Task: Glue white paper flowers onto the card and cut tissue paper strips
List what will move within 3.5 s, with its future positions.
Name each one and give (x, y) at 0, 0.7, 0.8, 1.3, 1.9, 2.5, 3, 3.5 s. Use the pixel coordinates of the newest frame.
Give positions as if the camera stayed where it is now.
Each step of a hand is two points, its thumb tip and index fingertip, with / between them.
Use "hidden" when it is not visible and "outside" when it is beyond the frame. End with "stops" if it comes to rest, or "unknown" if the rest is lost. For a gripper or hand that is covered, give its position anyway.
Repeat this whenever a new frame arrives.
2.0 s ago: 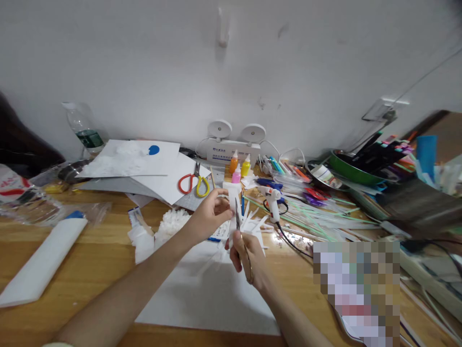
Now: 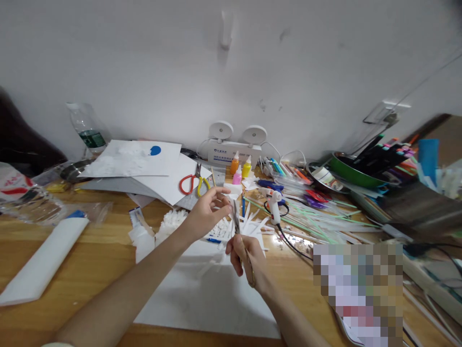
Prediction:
gold-handled scissors: (240, 238) (240, 238) (240, 238) (240, 237) (240, 236) (242, 235) (234, 233) (237, 264)
white tissue paper strip: (231, 218) (230, 222) (230, 222) (230, 223) (230, 224) (228, 223) (222, 203) (234, 220)
left hand: (232, 207)/(231, 192) (233, 206)/(233, 195) (233, 207)/(233, 195) (232, 211)/(234, 196) (232, 211)/(234, 195) (228, 204)/(228, 190) (218, 194)/(227, 192) (243, 238)/(239, 240)
right hand: (234, 234)/(227, 255) (235, 234)/(227, 255) (236, 234)/(226, 255) (236, 233)/(226, 254) (232, 234)/(228, 254) (232, 232)/(232, 248) (225, 237)/(235, 243) (238, 244)/(238, 242)

